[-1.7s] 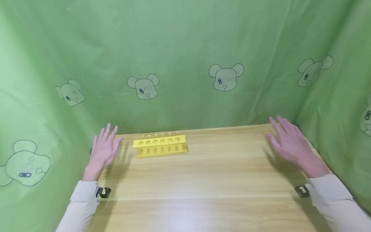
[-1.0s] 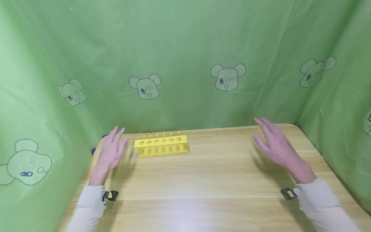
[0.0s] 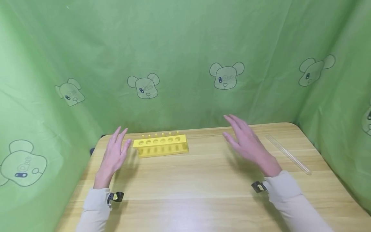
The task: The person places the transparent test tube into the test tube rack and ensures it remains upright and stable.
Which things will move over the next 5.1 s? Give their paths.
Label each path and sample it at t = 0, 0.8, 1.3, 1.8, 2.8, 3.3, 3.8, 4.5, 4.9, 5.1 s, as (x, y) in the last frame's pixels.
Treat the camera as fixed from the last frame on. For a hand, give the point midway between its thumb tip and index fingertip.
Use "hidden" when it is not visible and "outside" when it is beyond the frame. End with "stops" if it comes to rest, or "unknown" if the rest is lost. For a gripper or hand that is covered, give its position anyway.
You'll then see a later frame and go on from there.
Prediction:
left hand: (138, 134) (143, 134) (146, 136) (149, 138) (154, 142) (155, 143) stops

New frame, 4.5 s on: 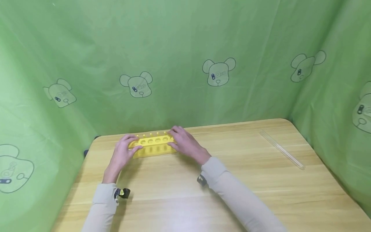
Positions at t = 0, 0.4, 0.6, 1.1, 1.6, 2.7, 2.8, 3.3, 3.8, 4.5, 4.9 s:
yellow test tube rack: (155, 144) (155, 144) (155, 143) (155, 144) (155, 144) (158, 144) (159, 144) (163, 143) (167, 143) (173, 142) (177, 142)
left hand: (151, 142) (152, 142) (152, 142) (152, 142) (152, 142) (156, 140) (157, 140) (161, 140) (165, 139) (171, 139) (173, 139)
right hand: (177, 139) (177, 139) (177, 139) (177, 139) (177, 139) (181, 138) (181, 138) (185, 138) (190, 137) (196, 137) (199, 137)

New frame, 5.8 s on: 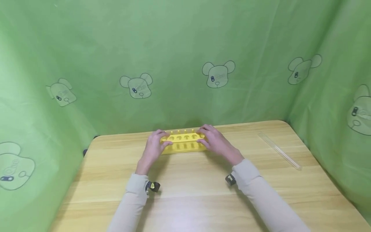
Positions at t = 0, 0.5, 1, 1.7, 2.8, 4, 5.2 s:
right hand: (205, 137) (208, 136) (209, 136) (210, 136) (229, 134) (252, 134) (266, 133)

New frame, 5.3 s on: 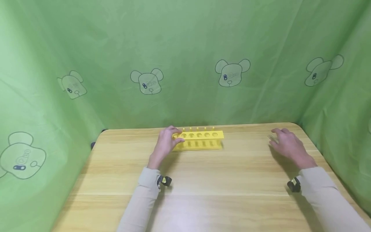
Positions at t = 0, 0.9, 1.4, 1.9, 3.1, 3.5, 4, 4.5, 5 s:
transparent test tube: (290, 153) (290, 153) (288, 151) (288, 152) (289, 148) (288, 142) (284, 135) (282, 131) (278, 130)
right hand: (278, 135) (284, 138) (285, 140) (285, 141) (287, 136) (286, 131) (286, 124) (284, 121) (283, 118)

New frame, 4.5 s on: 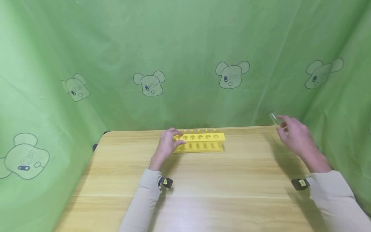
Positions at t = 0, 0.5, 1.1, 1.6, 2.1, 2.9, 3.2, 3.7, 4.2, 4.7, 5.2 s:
transparent test tube: (282, 131) (279, 130) (278, 128) (280, 127) (279, 126) (278, 125) (278, 126) (278, 124) (274, 124) (270, 124) (265, 123)
right hand: (285, 122) (283, 119) (284, 117) (286, 114) (287, 114) (289, 113) (288, 114) (289, 113) (285, 113) (282, 114) (276, 113)

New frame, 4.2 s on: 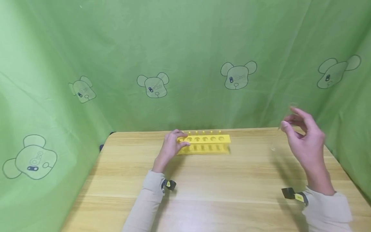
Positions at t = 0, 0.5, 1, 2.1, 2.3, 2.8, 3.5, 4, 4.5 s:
transparent test tube: (282, 127) (278, 127) (272, 126) (256, 126) (255, 125) (254, 126) (243, 125) (239, 124) (235, 123)
right hand: (294, 116) (291, 117) (284, 116) (267, 115) (266, 115) (265, 115) (253, 114) (249, 114) (245, 113)

